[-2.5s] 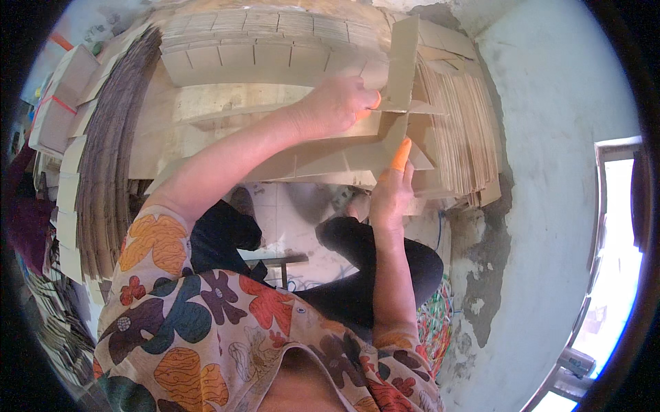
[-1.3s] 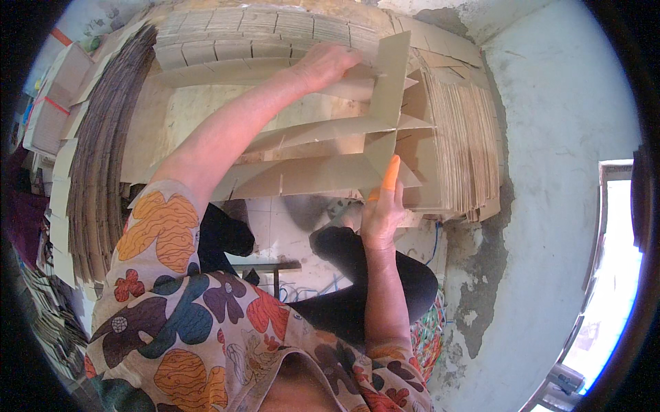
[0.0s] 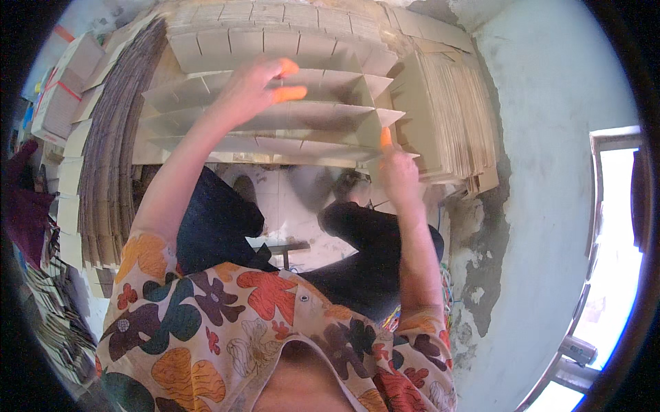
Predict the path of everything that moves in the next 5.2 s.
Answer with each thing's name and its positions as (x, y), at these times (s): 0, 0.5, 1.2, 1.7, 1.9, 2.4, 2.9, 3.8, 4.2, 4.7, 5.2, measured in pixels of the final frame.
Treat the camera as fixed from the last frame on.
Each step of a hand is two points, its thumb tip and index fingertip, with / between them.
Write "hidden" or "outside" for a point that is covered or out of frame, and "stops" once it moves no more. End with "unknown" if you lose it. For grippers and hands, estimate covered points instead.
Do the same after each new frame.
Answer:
cardboard divider grid: (294, 118) (277, 120) (259, 121) (259, 119) (256, 118) (263, 115) (274, 118) (276, 118) (253, 116) (255, 115) (266, 115)
long slotted cardboard strip: (273, 84) (246, 86) stops
short slotted cardboard strip: hidden (426, 116) (386, 101) (346, 111) (350, 106) (333, 116) (325, 122) stops
short slotted cardboard strip: hidden hidden hidden hidden hidden hidden hidden (432, 92) (346, 85) (321, 93) (301, 107)
left hand: (298, 93)/(294, 72) (269, 146)/(260, 121) (293, 151)/(287, 134) (302, 151)/(296, 146) (302, 149)/(297, 144) (305, 146)/(300, 139) (308, 145)/(306, 133) (287, 148)/(281, 130) (277, 147)/(273, 139) (276, 144)/(273, 144) (281, 140)/(279, 137)
right hand: (381, 162)/(385, 134) (428, 132)/(441, 125) (434, 120)/(448, 92) (395, 135)/(403, 104) (393, 134)/(402, 104) (364, 140)/(366, 123) (377, 138)/(377, 120) (458, 121)/(461, 122) (381, 125)/(400, 88) (352, 129)/(359, 97) (330, 141)/(334, 132)

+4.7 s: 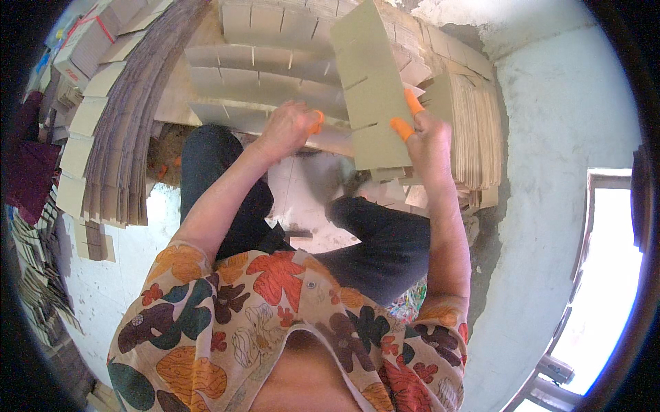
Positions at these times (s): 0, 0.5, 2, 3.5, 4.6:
cardboard divider grid: (299, 95) (309, 97) (314, 101) (292, 90) (309, 99)
short slotted cardboard strip: (371, 88) (345, 97) (341, 102) stops
short slotted cardboard strip: hidden hidden (486, 90) (315, 73) (290, 83)
left hand: (313, 127)/(311, 126) (318, 124)/(317, 120) (279, 117)/(277, 103) (280, 115)/(281, 110) (285, 121)/(285, 109)
right hand: (392, 125)/(403, 99) (365, 133)/(370, 126) (484, 127)/(491, 125) (346, 92)/(352, 64) (432, 110)/(438, 99)

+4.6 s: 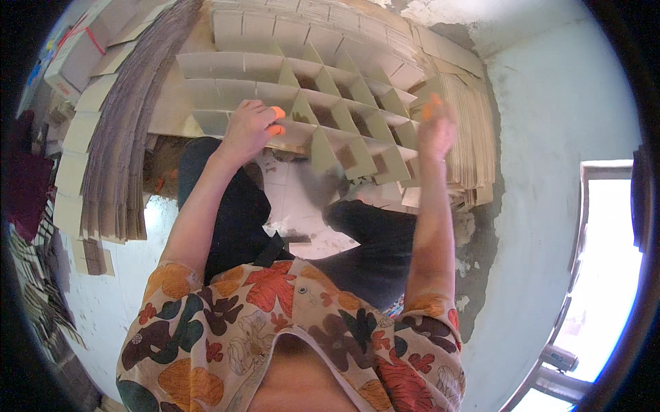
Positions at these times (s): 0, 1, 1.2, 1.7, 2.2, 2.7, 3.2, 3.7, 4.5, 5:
cardboard divider grid: (304, 107) (282, 103) (270, 102) (268, 103) (265, 99) (289, 95) (306, 108) (311, 110) (293, 99) (290, 95)
short slotted cardboard strip: hidden (309, 80) (287, 75) (271, 77) (270, 76) (261, 97) stops
short slotted cardboard strip: hidden hidden hidden hidden hidden hidden (440, 121) (452, 112) (237, 72) (227, 86)
left hand: (280, 130)/(280, 117) (248, 123)/(246, 115) (246, 122)/(245, 117) (250, 120)/(248, 116) (250, 122)/(247, 118) (251, 120)/(250, 116) (248, 125)/(246, 112) (239, 125)/(233, 96) (219, 120)/(216, 111) (222, 117)/(218, 107)
right hand: (426, 113)/(432, 102) (345, 101)/(355, 63) (317, 91)/(324, 51) (297, 88)/(301, 50) (293, 92)/(293, 63) (280, 105)/(280, 97) (444, 145)/(459, 137) (461, 130)/(473, 129) (261, 72)/(265, 47) (235, 97)/(237, 79)

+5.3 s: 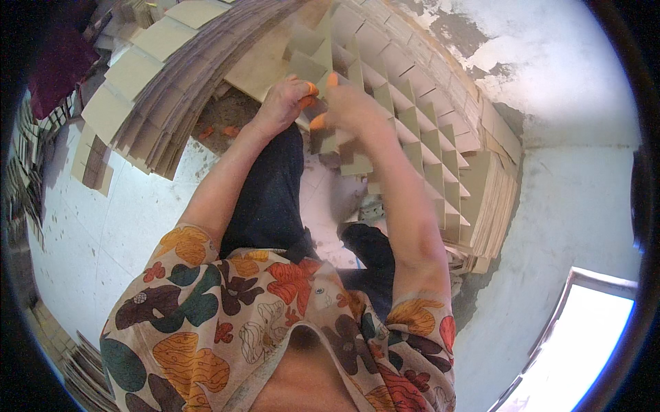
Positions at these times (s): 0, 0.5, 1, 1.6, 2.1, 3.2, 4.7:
cardboard divider grid: (382, 118) (373, 114) (367, 127) (382, 137) (190, 4) hidden hidden
short slotted cardboard strip: hidden hidden hidden hidden (475, 199) (506, 172) (501, 157)
long slotted cardboard strip: hidden hidden hidden (413, 84) (413, 84) (413, 84) (390, 85)
left hand: (312, 103)/(314, 95) (314, 119)/(336, 69) (318, 93)/(354, 64) (327, 79)/(344, 73) outside (379, 73)/(374, 57) (443, 120)/(447, 120)
right hand: (320, 123)/(335, 107) (400, 86)/(424, 89) (387, 135)/(398, 118) (390, 154)/(393, 137) (472, 200)/(496, 190) (494, 195)/(508, 195) (483, 182)/(507, 181)

